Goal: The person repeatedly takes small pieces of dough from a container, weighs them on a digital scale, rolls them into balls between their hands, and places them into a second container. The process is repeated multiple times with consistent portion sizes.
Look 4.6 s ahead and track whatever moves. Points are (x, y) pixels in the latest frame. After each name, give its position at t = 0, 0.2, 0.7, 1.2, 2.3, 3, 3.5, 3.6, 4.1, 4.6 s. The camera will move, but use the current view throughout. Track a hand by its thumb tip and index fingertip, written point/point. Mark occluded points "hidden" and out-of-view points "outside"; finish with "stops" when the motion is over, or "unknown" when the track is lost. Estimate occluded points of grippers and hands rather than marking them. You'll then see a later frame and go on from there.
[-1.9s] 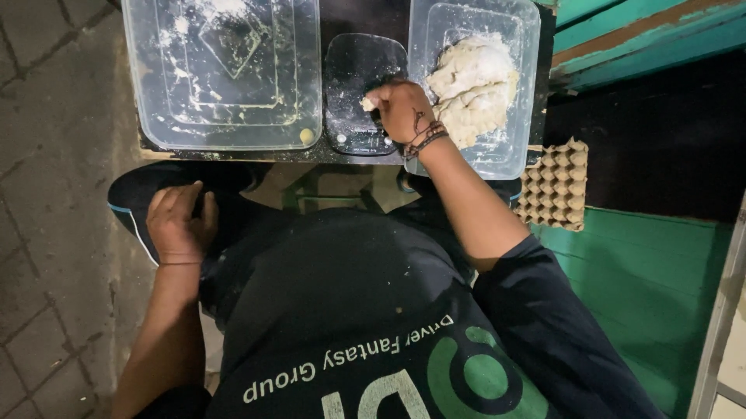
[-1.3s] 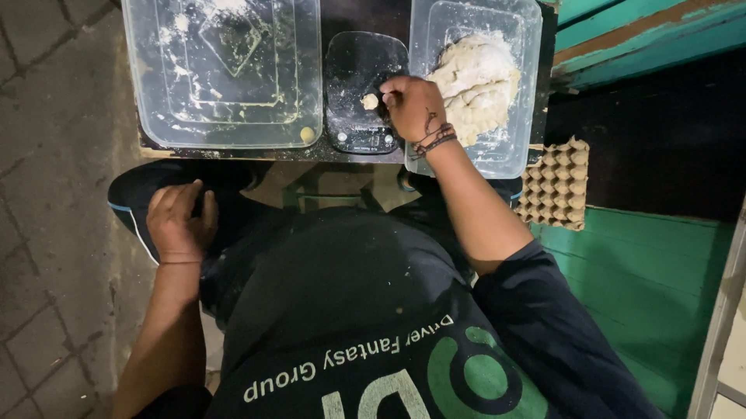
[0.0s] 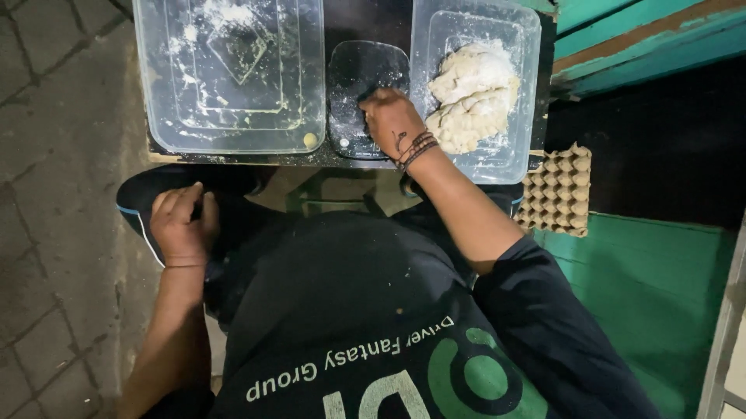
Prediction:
small dough ball: (371, 110) (371, 111) (319, 132) (325, 153) hidden hidden hidden hidden hidden hidden
left hand: (206, 192)/(203, 186) (219, 173)/(219, 164) (265, 81)/(321, 55) (276, 101)/(323, 68) (476, 103)/(393, 54) (418, 188)/(406, 96) (418, 184)/(403, 87) (443, 220)/(452, 129) (424, 158)/(405, 93) (434, 203)/(440, 127)
right hand: (366, 115)/(360, 109) (369, 116)/(365, 106) (331, 136)/(318, 132) (387, 111)/(379, 75) (428, 118)/(350, 112) (456, 211)/(448, 143) (439, 111)/(346, 97) (433, 108)/(343, 87) (452, 97)/(365, 69) (435, 97)/(338, 80)

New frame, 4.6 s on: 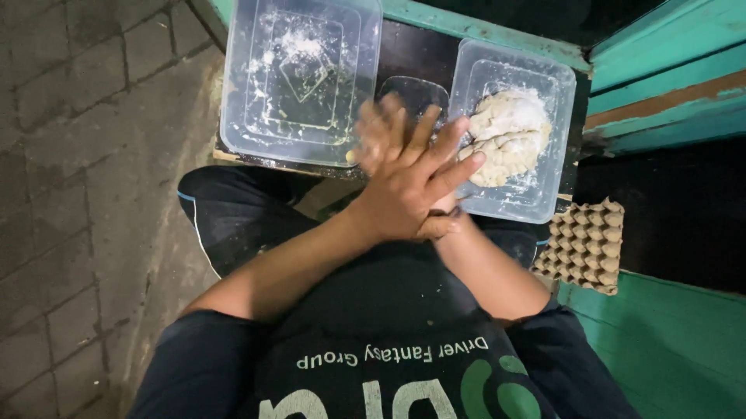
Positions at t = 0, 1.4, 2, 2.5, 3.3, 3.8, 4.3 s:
small dough ball: hidden hidden hidden hidden hidden (397, 159) (375, 147)
left hand: (458, 216)/(470, 147) (451, 193)/(445, 117) (455, 152)/(421, 83) (442, 195)/(444, 116) (450, 211)/(464, 137) (403, 158)/(399, 91) (381, 152)/(380, 139)
right hand: (469, 125)/(387, 103) (458, 182)/(440, 122) (474, 209)/(478, 150) (462, 121)/(424, 119) (446, 132)/(411, 145) (397, 139)/(392, 137) (440, 122)/(393, 106)

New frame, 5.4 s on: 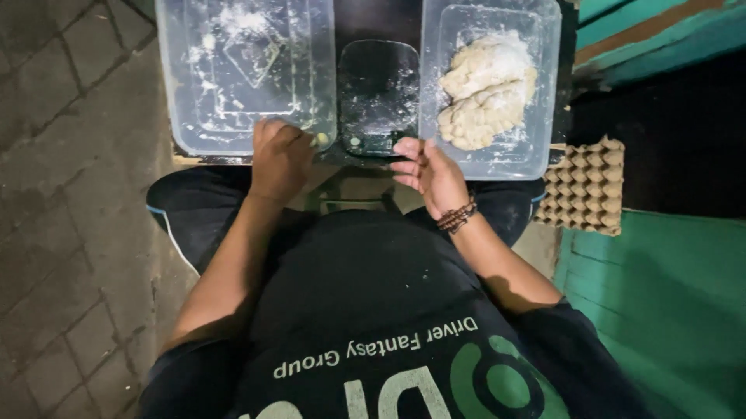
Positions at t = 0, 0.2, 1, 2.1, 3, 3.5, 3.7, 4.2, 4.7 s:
left hand: (313, 147)/(311, 138) (310, 147)/(310, 135) (310, 184)/(310, 177) (314, 185)/(312, 180) (310, 185)/(309, 180) (311, 184)/(311, 180) (313, 186)/(312, 183) (313, 186)/(311, 184) (309, 186)/(313, 177)
right hand: (431, 141)/(405, 142) (425, 151)/(415, 148) (510, 117)/(519, 113) (522, 112)/(524, 104) (380, 107)/(378, 102) (434, 104)/(435, 95) (502, 113)/(508, 103) (513, 116)/(520, 113) (478, 99)/(469, 94)

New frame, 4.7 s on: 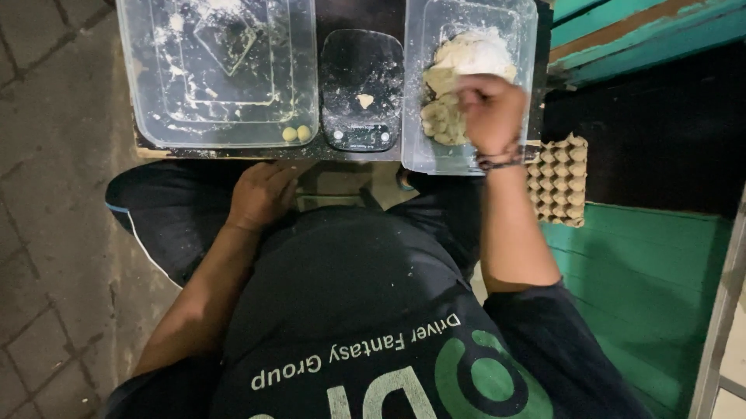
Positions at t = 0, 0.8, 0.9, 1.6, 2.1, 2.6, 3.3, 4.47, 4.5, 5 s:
small dough ball: (365, 100) (364, 100) (365, 99) (365, 99) (365, 99) (346, 106) (305, 121) hidden hidden hidden
left hand: (292, 179)/(296, 169) (291, 178)/(294, 170) (291, 178)/(295, 170) (344, 196)/(335, 215) (349, 196)/(330, 220) (335, 203)/(329, 215) (267, 77)/(308, 65) (416, 158)/(373, 65) (421, 176)/(399, 81) (424, 201)/(434, 105)
right hand: (465, 92)/(458, 86) (377, 101)/(359, 94) (382, 104)/(364, 88) (487, 111)/(488, 104) (451, 110)/(449, 101) (360, 105)/(352, 88) (314, 138)/(318, 140) (434, 97)/(375, 67) (432, 96)/(371, 66) (394, 106)/(316, 84)

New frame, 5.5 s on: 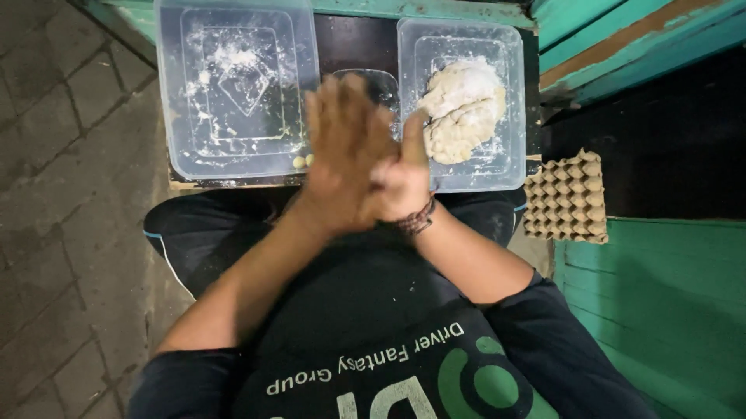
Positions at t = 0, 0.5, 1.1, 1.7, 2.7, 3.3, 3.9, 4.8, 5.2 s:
left hand: (384, 194)/(366, 101) (402, 213)/(404, 124) (405, 221)/(414, 137) (414, 227)/(417, 144) (408, 206)/(402, 128) (409, 166)/(356, 106) (393, 177)/(364, 102) (347, 169)/(310, 83) (355, 163)/(350, 146)
right hand: (414, 150)/(364, 123) (412, 124)/(348, 107) (408, 139)/(340, 95) (435, 97)/(357, 73) (414, 106)/(342, 86) (409, 164)/(371, 132) (410, 103)/(336, 81) (349, 165)/(362, 169) (361, 115)/(321, 121)

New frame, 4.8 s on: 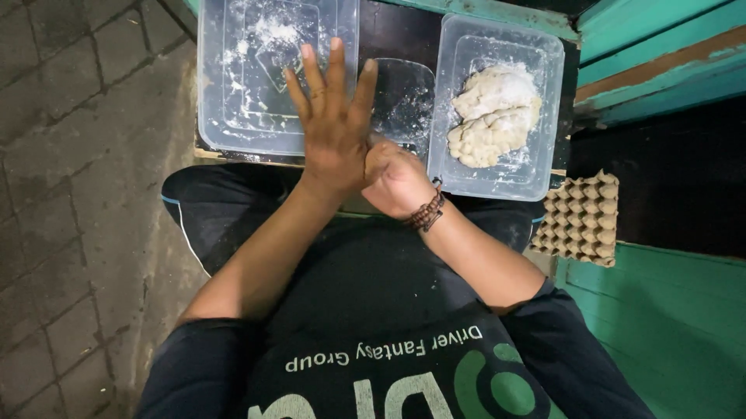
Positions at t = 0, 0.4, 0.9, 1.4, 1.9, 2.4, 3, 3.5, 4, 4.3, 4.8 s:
small dough ball: hidden (385, 143) (366, 139) (352, 136) (342, 134) stops
small dough piece: hidden hidden hidden hidden hidden hidden hidden hidden (470, 170) (477, 165) (491, 155)
left hand: (391, 159)/(368, 67) (393, 155)/(391, 137) (346, 131)/(344, 119) (343, 135)/(346, 135) (334, 133)/(339, 129) (333, 137)/(338, 127) (348, 201)/(347, 197) (347, 202)/(341, 201) (342, 202)/(340, 199) stops
right hand: (381, 156)/(393, 162) (405, 108)/(364, 108) (448, 102)/(414, 94) (491, 148)/(463, 143) (530, 152)/(535, 148) (511, 144)/(524, 136) (456, 164)/(487, 161) (471, 167)/(485, 158) (464, 173)/(480, 167) (472, 169)/(478, 164) (493, 161)/(493, 154)

